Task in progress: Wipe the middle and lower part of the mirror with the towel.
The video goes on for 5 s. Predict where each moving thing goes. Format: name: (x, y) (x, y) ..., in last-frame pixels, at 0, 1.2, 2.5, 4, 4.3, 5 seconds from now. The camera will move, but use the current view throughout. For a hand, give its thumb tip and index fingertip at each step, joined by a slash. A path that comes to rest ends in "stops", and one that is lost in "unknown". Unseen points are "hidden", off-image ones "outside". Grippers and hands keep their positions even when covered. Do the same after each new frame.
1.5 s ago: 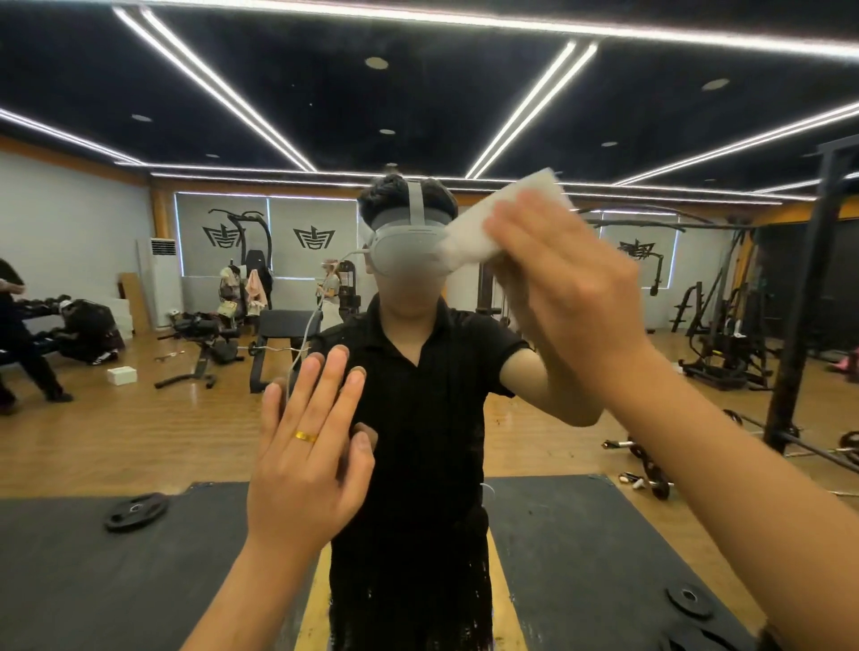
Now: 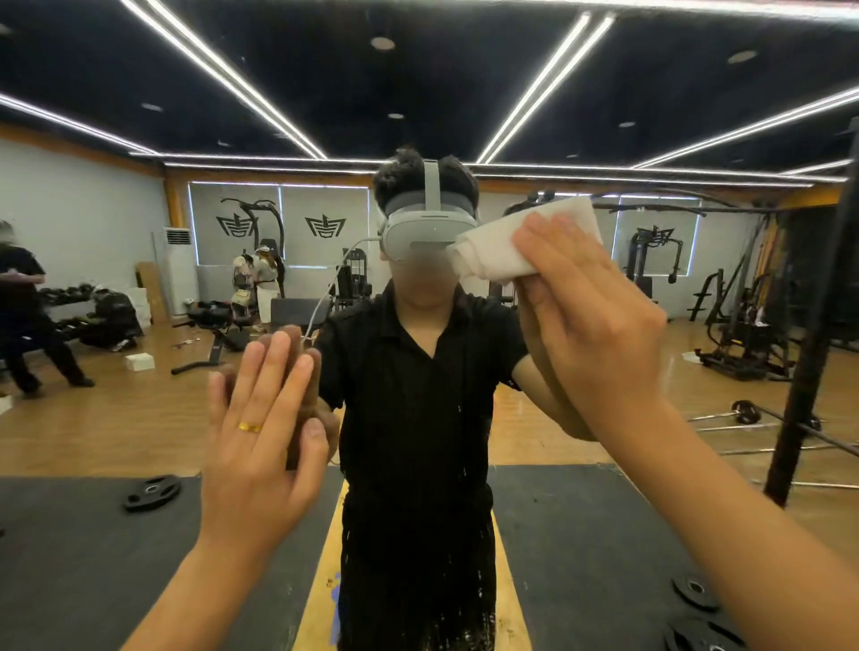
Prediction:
white folded towel: (526, 240) (613, 159) (678, 116) (731, 161) (692, 209) (710, 137)
left hand: (306, 413)/(288, 350) (513, 386)/(498, 321) (513, 387)/(499, 321) (517, 388)/(502, 320) (635, 370)/(618, 293) (697, 346)/(679, 274)
right hand: (540, 274)/(537, 229) (624, 181)/(627, 139) (669, 158)/(669, 115) (728, 207)/(721, 164) (696, 256)/(701, 203) (707, 184)/(718, 126)

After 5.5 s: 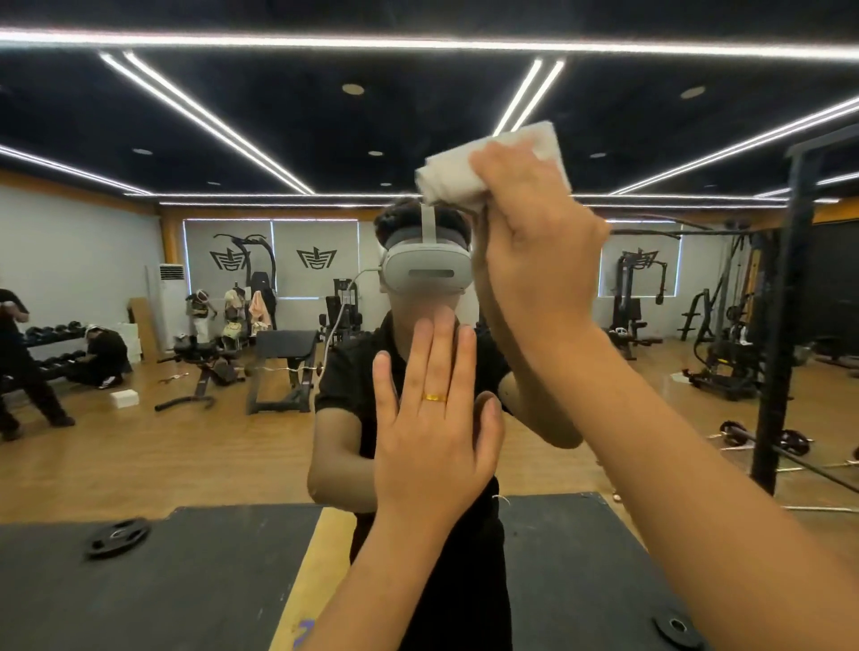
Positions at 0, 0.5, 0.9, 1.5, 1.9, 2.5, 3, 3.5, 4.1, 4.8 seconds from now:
white folded towel: (491, 165) (592, 188) (605, 196) (564, 264) (544, 307) (686, 172) (717, 167) (667, 255) (776, 189) (830, 179)
left hand: (481, 389)/(453, 324) (478, 389)/(450, 323) (479, 388)/(452, 320) (480, 387)/(450, 320) (480, 387)/(450, 322) (481, 389)/(451, 323) (483, 392)/(453, 326) (482, 393)/(452, 329) (684, 401)/(672, 332) (672, 396)/(660, 336)
right hand: (496, 192)/(499, 155) (597, 211)/(585, 181) (585, 240)/(589, 190) (579, 303)/(558, 273) (558, 337)/(536, 311) (679, 208)/(676, 175) (717, 198)/(709, 164) (658, 293)/(653, 259) (776, 220)/(759, 182) (817, 211)/(805, 177)

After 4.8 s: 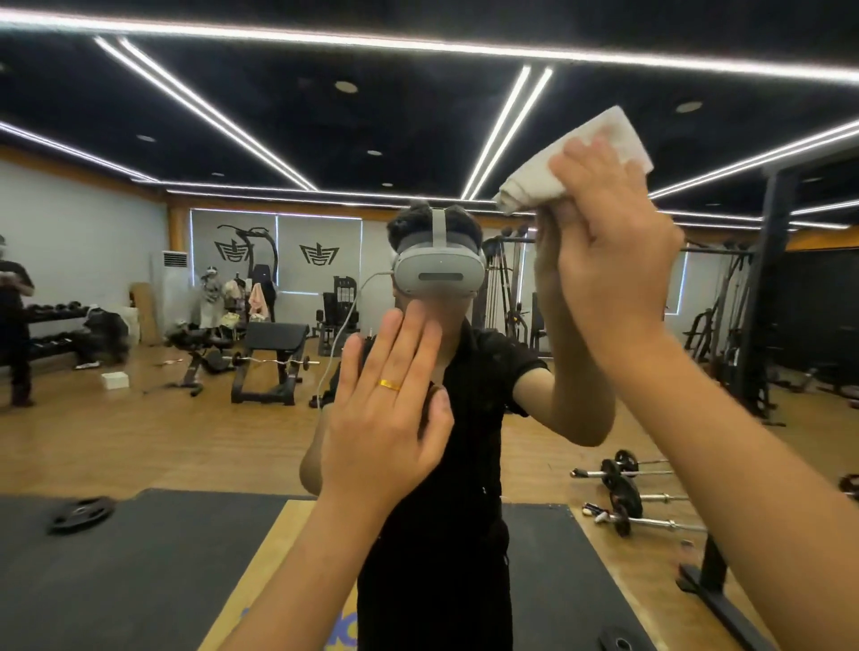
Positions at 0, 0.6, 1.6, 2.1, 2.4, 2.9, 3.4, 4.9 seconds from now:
white folded towel: (574, 161) (527, 223) (530, 236) (567, 253) (685, 157) (670, 187) (659, 203) (727, 156)
left hand: (434, 380)/(423, 317) (429, 385)/(422, 320) (430, 387)/(417, 322) (430, 387)/(419, 322) (430, 387)/(418, 321) (429, 385)/(418, 321) (445, 392)/(447, 323) (608, 394)/(609, 330)
right hand: (561, 193)/(560, 160) (514, 260)/(515, 219) (522, 279)/(503, 237) (564, 301)/(555, 249) (676, 192)/(674, 153) (664, 220)/(658, 188) (655, 233)/(667, 178) (726, 175)/(712, 143)

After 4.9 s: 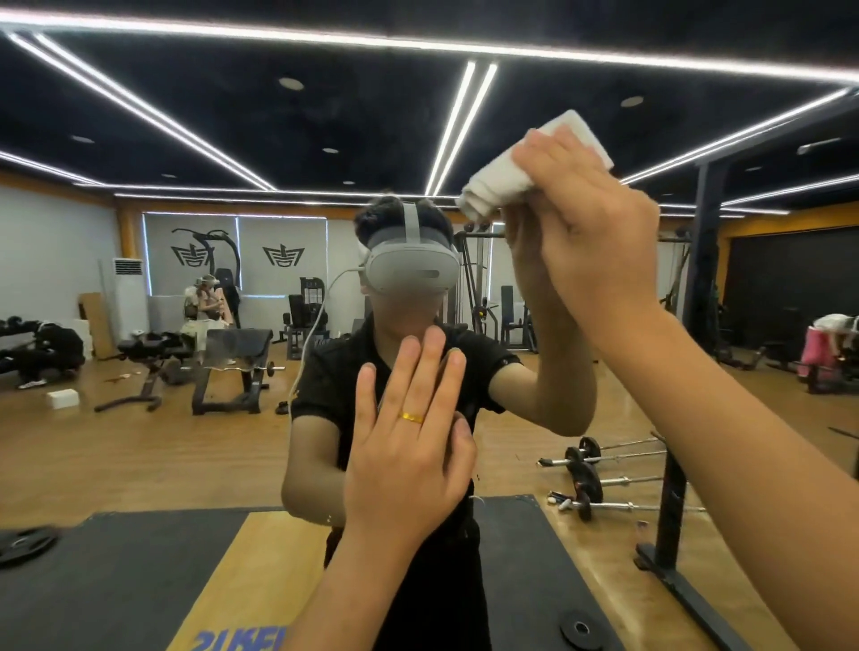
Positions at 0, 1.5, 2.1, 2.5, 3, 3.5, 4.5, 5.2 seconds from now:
white folded towel: (534, 165) (554, 280) (565, 292) (618, 238) (631, 250) (624, 255) (661, 168) (662, 178)
left hand: (450, 411)/(445, 346) (450, 410)/(443, 346) (454, 408)/(445, 346) (451, 410)/(441, 348) (602, 322)/(598, 265) (655, 287)/(622, 266) (700, 175)/(649, 144) (688, 197)/(670, 158)
right hand: (531, 185)/(524, 151) (547, 318)/(541, 272) (526, 326)/(534, 287) (582, 272)/(585, 235) (664, 298)/(655, 245) (764, 418)/(758, 364) (754, 418)/(753, 371) (765, 418)/(753, 372)

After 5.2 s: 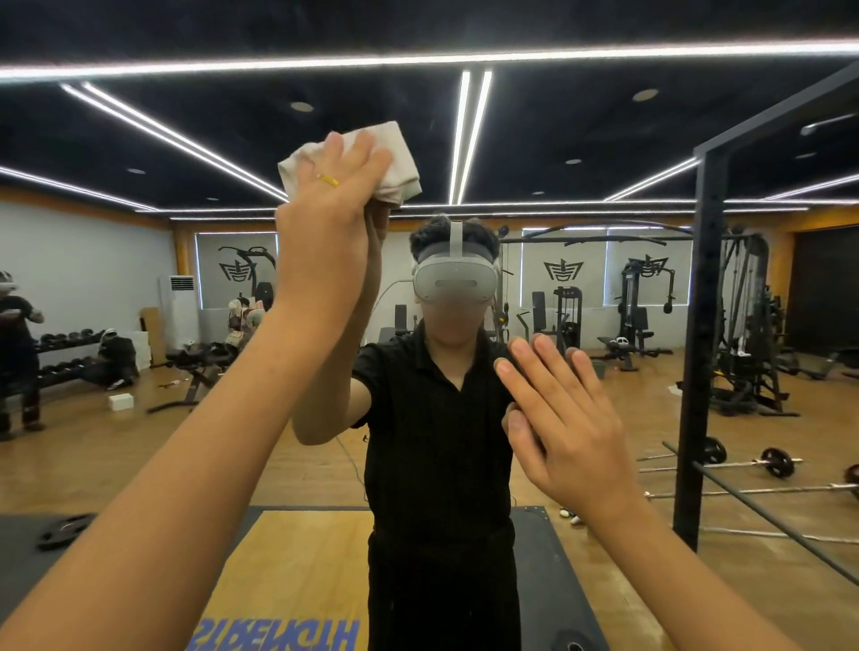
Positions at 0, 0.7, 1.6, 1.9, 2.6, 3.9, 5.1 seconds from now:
white folded towel: (350, 168) (396, 195) (448, 262) (446, 259) (447, 261) (488, 166) (550, 231)
left hand: (368, 184)/(372, 149) (416, 226)/(426, 190) (453, 300)/(472, 254) (475, 292)/(478, 251) (459, 304)/(472, 242) (514, 192)/(528, 142) (540, 276)/(581, 226)
right hand: (516, 400)/(508, 355) (518, 400)/(508, 354) (520, 400)/(511, 354) (520, 398)/(510, 352) (525, 407)/(514, 356) (633, 399)/(623, 346) (636, 401)/(625, 350)

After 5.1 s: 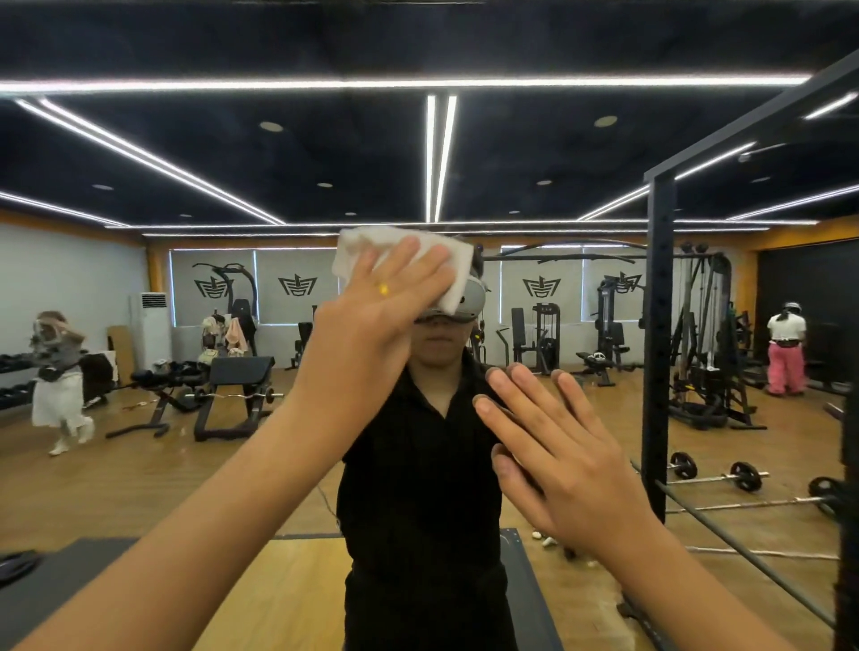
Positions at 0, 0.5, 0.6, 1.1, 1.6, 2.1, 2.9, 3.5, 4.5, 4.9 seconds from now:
white folded towel: (403, 264) (237, 143) (243, 152) (427, 243) (397, 297) (504, 184) (580, 232) (578, 273) (649, 177) (675, 261)
left hand: (400, 311)/(430, 260) (255, 150)/(272, 111) (274, 171)/(285, 132) (425, 298)/(460, 255) (418, 342)/(438, 291) (515, 221)/(538, 180) (588, 262)/(600, 220) (587, 313)/(614, 267) (657, 218)/(680, 161) (682, 297)/(709, 246)
right hand: (501, 443)/(487, 389) (499, 442)/(487, 389) (500, 441)/(488, 387) (502, 441)/(488, 387) (621, 450)/(603, 390) (624, 446)/(606, 394) (641, 454)/(610, 410) (700, 414)/(691, 363) (754, 400)/(737, 347) (765, 396)/(745, 344)

